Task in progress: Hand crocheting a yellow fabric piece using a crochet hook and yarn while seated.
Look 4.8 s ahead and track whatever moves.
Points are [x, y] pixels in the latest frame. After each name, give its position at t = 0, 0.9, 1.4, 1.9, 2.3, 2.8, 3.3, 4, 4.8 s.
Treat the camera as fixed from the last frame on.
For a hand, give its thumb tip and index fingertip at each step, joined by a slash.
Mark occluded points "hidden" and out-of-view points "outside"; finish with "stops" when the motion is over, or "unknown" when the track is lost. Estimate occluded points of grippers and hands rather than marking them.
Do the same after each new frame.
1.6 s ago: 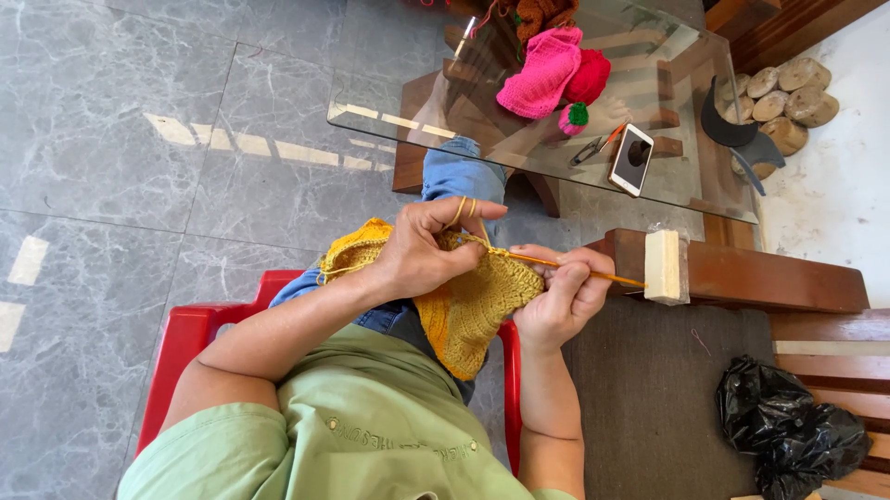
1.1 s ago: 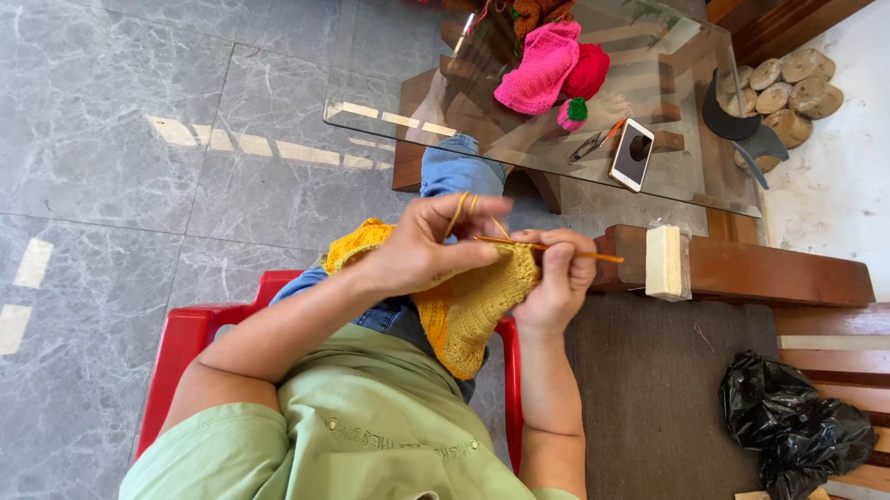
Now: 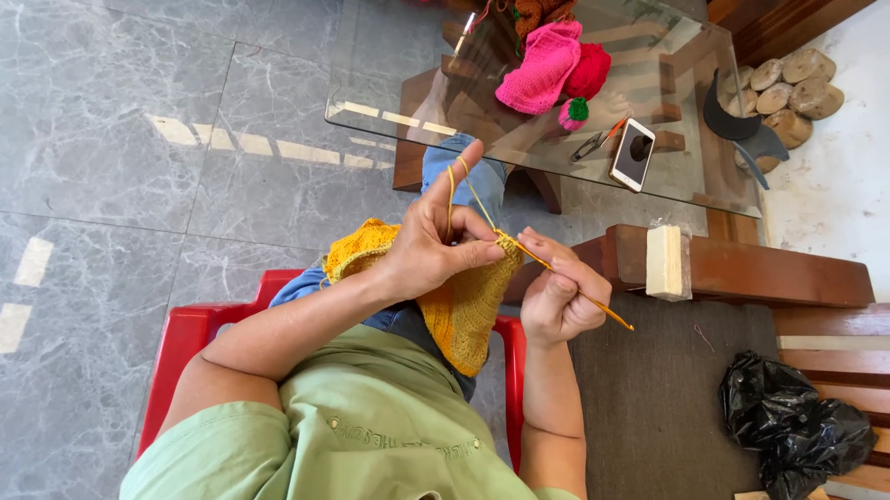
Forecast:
orange-gold crochet hook: [567, 281] [534, 264] [543, 265] [553, 283] [556, 291] [558, 297] [553, 303] [547, 252] [562, 251]
left hand: [504, 257]/[474, 144] [512, 259]/[500, 178] [499, 248]/[475, 158] [492, 242]/[481, 159] [491, 266]/[496, 173] [465, 262]/[502, 187] [449, 257]/[500, 206] [503, 269]/[502, 174] [491, 260]/[501, 190]
right hand: [570, 287]/[554, 267] [530, 263]/[523, 253] [538, 276]/[531, 250] [556, 285]/[546, 266] [557, 298]/[547, 274] [564, 311]/[548, 290] [556, 319]/[546, 296] [563, 250]/[544, 251] [593, 248]/[572, 244]

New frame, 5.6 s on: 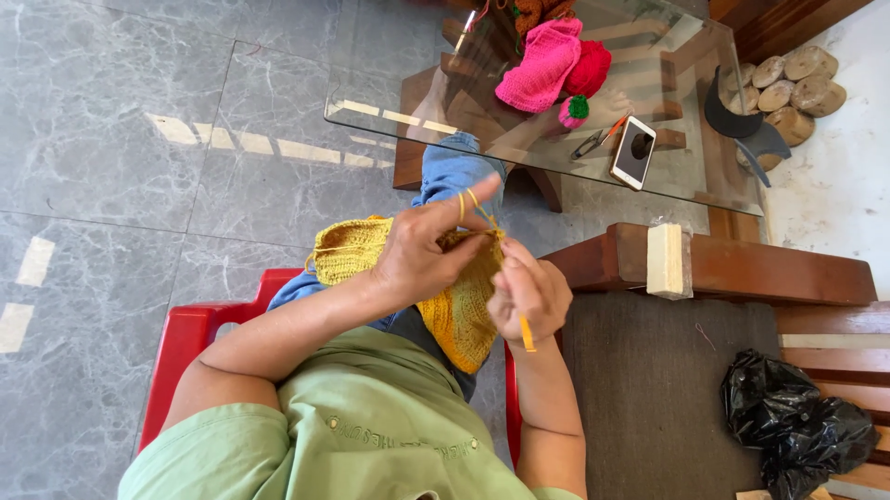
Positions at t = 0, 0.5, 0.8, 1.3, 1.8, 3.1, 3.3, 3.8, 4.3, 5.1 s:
orange-gold crochet hook: [512, 285] [555, 292] [532, 262] [538, 263] [545, 255] [534, 257] [551, 272] [551, 284] [565, 291] [567, 270]
left hand: [482, 237]/[495, 179] [488, 251]/[497, 186] [494, 257]/[501, 196] [505, 253]/[460, 146] [498, 262]/[474, 150] [499, 246]/[485, 162] [496, 243]/[488, 165] [485, 246]/[488, 179] [477, 246]/[495, 188] [480, 265]/[506, 204]
right hand: [497, 274]/[503, 259] [560, 304]/[551, 279] [541, 263]/[525, 257] [543, 261]/[535, 251] [555, 260]/[537, 245] [527, 268]/[527, 245] [547, 280]/[538, 257] [550, 288]/[542, 270] [566, 301]/[555, 280] [574, 278]/[560, 264]

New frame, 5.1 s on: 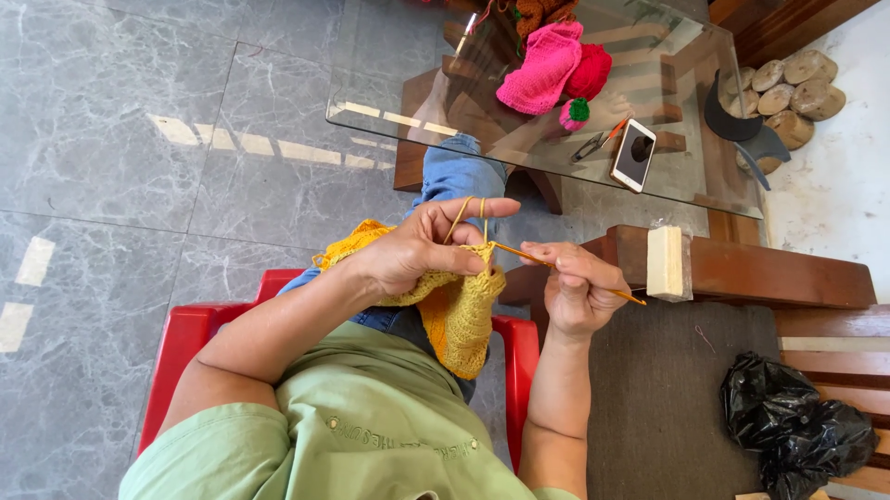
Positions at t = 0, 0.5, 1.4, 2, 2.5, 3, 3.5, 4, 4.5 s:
orange-gold crochet hook: [567, 272] [533, 248] [556, 253] [545, 274] [526, 277] [553, 262] [543, 250] [533, 277] [529, 284]
left hand: [481, 267]/[507, 206] [504, 266]/[506, 189] [487, 261]/[503, 205] [475, 249]/[501, 211] [496, 254]/[496, 189] [495, 258]/[506, 214] [491, 291]/[474, 149] [479, 235]/[462, 151] [480, 253]/[488, 169]
right hand: [574, 281]/[561, 266] [543, 252]/[529, 245] [583, 252]/[563, 245] [541, 268]/[532, 260] [518, 286]/[518, 264] [561, 253]/[544, 256] [563, 248]/[543, 245] [533, 275]/[524, 260] [526, 284]/[522, 264]

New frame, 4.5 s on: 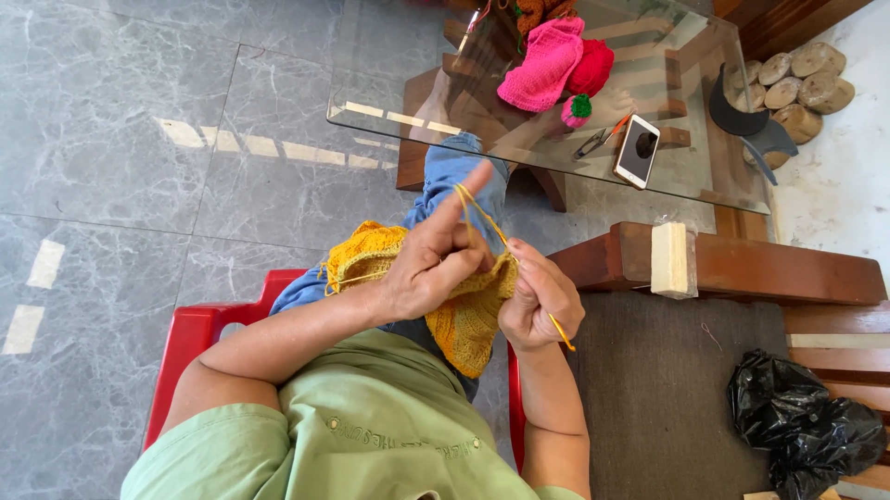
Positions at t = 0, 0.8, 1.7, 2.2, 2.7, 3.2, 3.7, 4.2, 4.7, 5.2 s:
yellow crocheted fabric piece: [463, 312] [455, 290] [460, 286] [469, 314] [466, 307] [463, 306] [461, 316] [460, 301] stops
orange-gold crochet hook: [528, 283] [530, 291] [550, 293] [550, 288] [587, 286] [582, 293] [521, 267] [545, 279] [565, 288] [557, 301]
left hand: [479, 253]/[486, 168] [462, 191]/[439, 219] [458, 221]/[429, 253] [530, 281]/[490, 154] [507, 274]/[483, 151] [497, 269]/[501, 162] [508, 257]/[484, 166] [495, 236]/[482, 158] [485, 243]/[498, 178] [484, 257]/[509, 193]
right hand: [526, 283]/[522, 263] [524, 300]/[526, 283] [542, 303]/[549, 281] [549, 305]/[554, 281] [607, 301]/[587, 283] [597, 303]/[580, 289] [503, 260]/[510, 244] [537, 292]/[535, 264] [566, 292]/[554, 271] [544, 315]/[541, 291]

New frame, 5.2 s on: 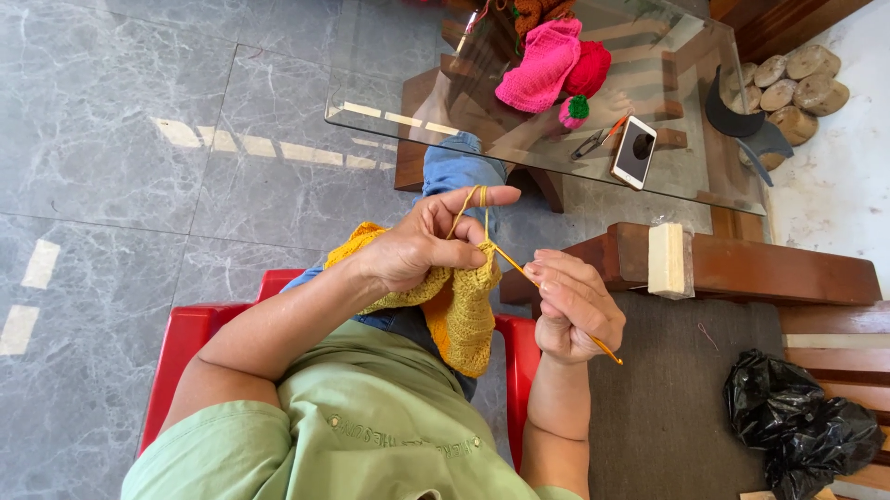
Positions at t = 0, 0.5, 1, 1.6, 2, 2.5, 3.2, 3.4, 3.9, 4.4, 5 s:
orange-gold crochet hook: [555, 301] [557, 301] [555, 299] [560, 304] [566, 275] [519, 283] [558, 253] [559, 256] [556, 260] [552, 262] [506, 265]
left hand: [482, 258]/[507, 193] [470, 258]/[505, 204] [492, 277]/[501, 178] [468, 265]/[505, 205] [498, 275]/[510, 195] [490, 256]/[502, 191] [471, 263]/[502, 215] [469, 262]/[503, 217] [466, 261]/[505, 218] [462, 261]/[505, 218] [493, 251]/[490, 184]
right hand: [542, 316]/[539, 291] [553, 316]/[543, 290] [547, 315]/[540, 289] [559, 322]/[548, 298] [575, 279]/[556, 266] [505, 283]/[509, 265] [585, 250]/[563, 245] [581, 251]/[562, 248] [567, 251]/[552, 253] [558, 254]/[542, 256] [494, 265]/[497, 251]

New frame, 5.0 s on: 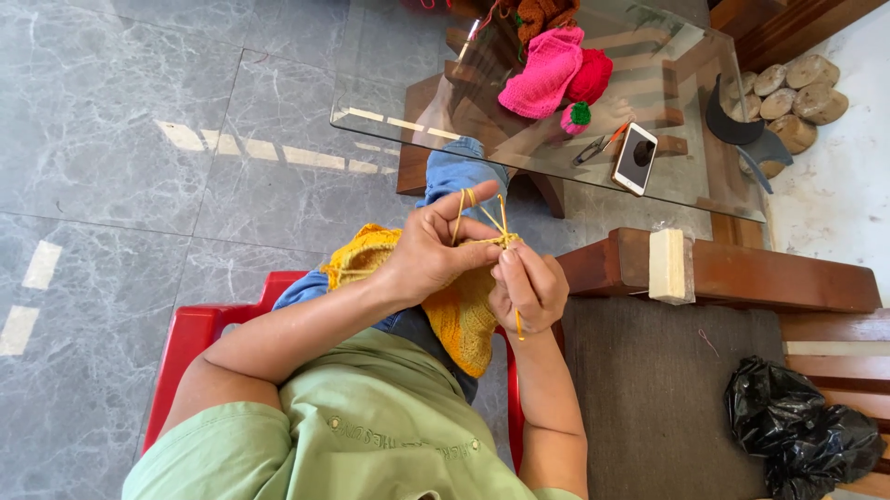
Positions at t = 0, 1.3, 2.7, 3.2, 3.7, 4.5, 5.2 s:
orange-gold crochet hook: [510, 267] [546, 246] [542, 311] [533, 269] [526, 264] [567, 288] [560, 290]
left hand: [498, 253]/[494, 187] [463, 249]/[485, 164] [483, 252]/[505, 190] [502, 270]/[507, 189] [506, 258]/[492, 177] [481, 261]/[497, 201] [468, 273]/[506, 212]
right hand: [498, 267]/[502, 253] [575, 240]/[554, 238] [528, 309]/[531, 295] [531, 265]/[521, 255] [510, 272]/[517, 253] [566, 293]/[552, 275] [562, 299]/[545, 284]

